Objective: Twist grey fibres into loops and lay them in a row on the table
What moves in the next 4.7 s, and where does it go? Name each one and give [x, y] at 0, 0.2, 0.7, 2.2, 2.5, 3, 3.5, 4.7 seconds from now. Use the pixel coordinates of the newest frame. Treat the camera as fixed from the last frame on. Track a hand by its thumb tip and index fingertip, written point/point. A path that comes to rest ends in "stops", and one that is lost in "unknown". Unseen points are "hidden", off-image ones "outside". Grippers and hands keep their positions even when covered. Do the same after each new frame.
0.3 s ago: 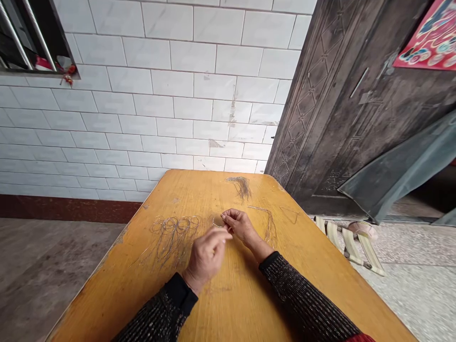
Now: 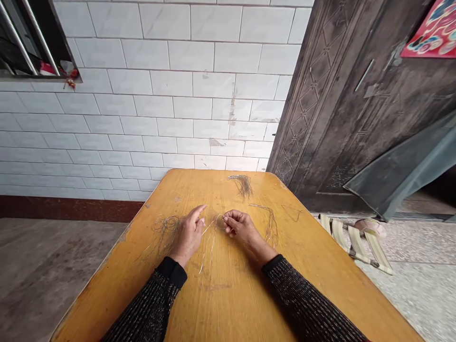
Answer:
thin grey fibre strand: [212, 228] [213, 240] [216, 233] [243, 224] [263, 235] [232, 234] [227, 236] [232, 232]
thin grey fibre strand: [212, 247] [212, 254] [210, 246] [238, 240] [257, 250] [244, 267] [239, 270] [231, 256]
thin grey fibre strand: [204, 249] [211, 244] [204, 250] [232, 250] [225, 233] [237, 267] stops
left hand: [202, 220]/[206, 206] [212, 225]/[219, 214] [208, 222]/[213, 221] [216, 227]/[221, 229] [203, 217]/[207, 216] [212, 228]/[218, 221] [228, 239]/[231, 236] [226, 236]/[228, 238]
right hand: [223, 216]/[226, 223] [221, 219]/[223, 225] [228, 228]/[232, 234] [257, 209]/[257, 211] [264, 207]/[265, 208] [243, 217]/[243, 220] [235, 225]/[236, 225] [247, 222]/[246, 216]

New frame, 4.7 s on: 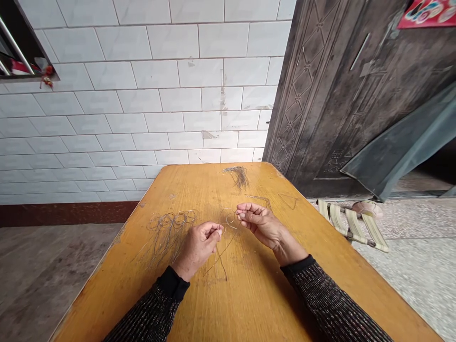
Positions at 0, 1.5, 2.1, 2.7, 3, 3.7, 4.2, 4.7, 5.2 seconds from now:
thin grey fibre strand: [227, 226] [225, 245] [232, 244] [242, 247] [238, 252] [273, 264] [279, 268] [289, 271] [288, 270]
thin grey fibre strand: [224, 251] [251, 273] stops
left hand: [221, 231]/[224, 232] [225, 233]/[228, 237] [236, 249]/[242, 248] [239, 245]/[240, 245] [234, 239]/[236, 246] [230, 239]/[231, 237] [226, 240]/[235, 241] [226, 240]/[230, 242] [218, 230]/[217, 237]
right hand: [240, 215]/[240, 208] [243, 212]/[239, 217] [240, 218]/[235, 215] [240, 228]/[237, 233] [239, 226]/[238, 234] [245, 231]/[250, 238] [248, 234]/[252, 241] [253, 229]/[256, 235] [251, 231]/[254, 237]

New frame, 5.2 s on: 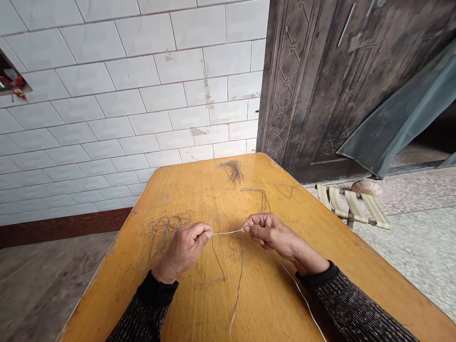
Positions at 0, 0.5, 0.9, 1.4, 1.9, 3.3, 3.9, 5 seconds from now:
thin grey fibre strand: [284, 266] [278, 267] [260, 260] [243, 264] [242, 267] [252, 256] [251, 250] [262, 222]
left hand: [210, 231]/[210, 239] [218, 236]/[220, 242] [211, 229]/[212, 234] [233, 241]/[237, 246] [249, 259]/[247, 269] [253, 268]/[247, 274] [250, 266]/[245, 272] [247, 262]/[243, 270]
right hand: [243, 229]/[248, 235] [239, 230]/[245, 236] [239, 224]/[240, 233] [236, 225]/[239, 234] [232, 231]/[238, 241] [245, 214]/[250, 222] [251, 205]/[251, 212] [260, 199]/[262, 203]

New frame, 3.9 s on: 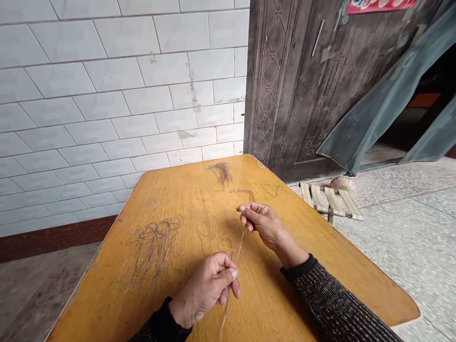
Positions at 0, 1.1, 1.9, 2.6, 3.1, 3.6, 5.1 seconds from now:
thin grey fibre strand: [239, 253] [250, 223] [248, 215] [249, 202] stops
thin grey fibre strand: [227, 306] [227, 306] [227, 306] [232, 281] [215, 275] [242, 269] [246, 267]
left hand: [239, 268]/[235, 275] [236, 264]/[232, 273] [221, 246]/[219, 257] [212, 240]/[212, 247] [217, 240]/[219, 248] [215, 239]/[214, 249] [208, 244]/[212, 245]
right hand: [239, 207]/[239, 214] [247, 201]/[250, 204] [252, 204]/[252, 205] [232, 241]/[230, 245] [221, 232]/[225, 236] [222, 229]/[226, 234] [226, 233]/[231, 235]

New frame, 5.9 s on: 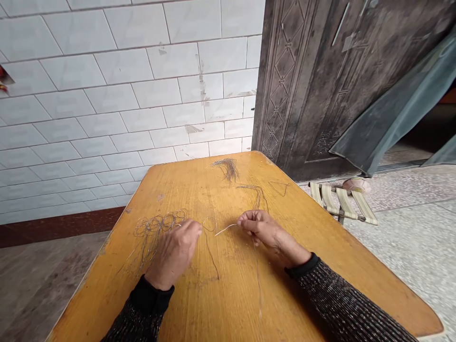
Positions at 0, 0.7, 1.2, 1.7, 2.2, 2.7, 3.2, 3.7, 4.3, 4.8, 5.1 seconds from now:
thin grey fibre strand: [256, 258] [250, 273] [247, 271] [254, 270] [251, 271] [251, 276] [249, 276] [240, 261] [240, 254] [248, 250] [254, 240]
left hand: [198, 231]/[200, 237] [217, 238]/[218, 246] [210, 240]/[221, 234] [207, 242]/[216, 244] [206, 231]/[209, 224] [214, 244]/[215, 254] [212, 239]/[215, 244] [217, 243]/[222, 239] [244, 258]/[241, 269] [251, 268]/[247, 279] [252, 271]/[248, 282]
right hand: [236, 224]/[241, 226] [228, 231]/[234, 234] [228, 235]/[233, 237] [228, 242]/[232, 243] [230, 235]/[234, 238] [224, 246]/[226, 248] [224, 241]/[227, 244] [229, 220]/[237, 229] [234, 215]/[239, 225] [242, 208]/[251, 215] [253, 200]/[259, 205]

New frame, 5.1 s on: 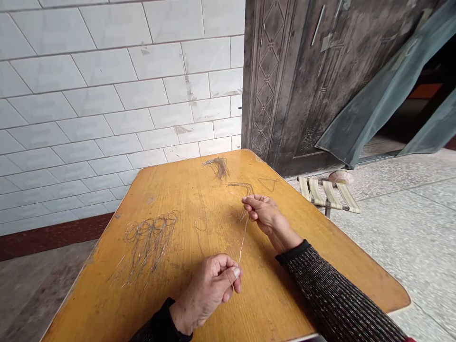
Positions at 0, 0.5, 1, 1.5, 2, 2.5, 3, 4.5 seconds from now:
thin grey fibre strand: [244, 237] [250, 220] [233, 213] [247, 200] [249, 197] stops
thin grey fibre strand: [199, 239] [199, 239] [199, 239] [199, 239] [199, 239] [199, 239] [199, 238] [211, 238]
left hand: [242, 268]/[238, 278] [219, 245]/[217, 261] [224, 234]/[225, 239] [230, 217]/[233, 221] [236, 213]/[235, 218] [198, 226]/[199, 220] [199, 229]/[203, 218] [216, 229]/[220, 233]
right hand: [242, 198]/[248, 203] [255, 189]/[261, 195] [253, 189]/[249, 194] [274, 179]/[268, 183] [271, 181]/[265, 185] [226, 222]/[231, 230] [216, 226]/[218, 237] [223, 218]/[228, 229]

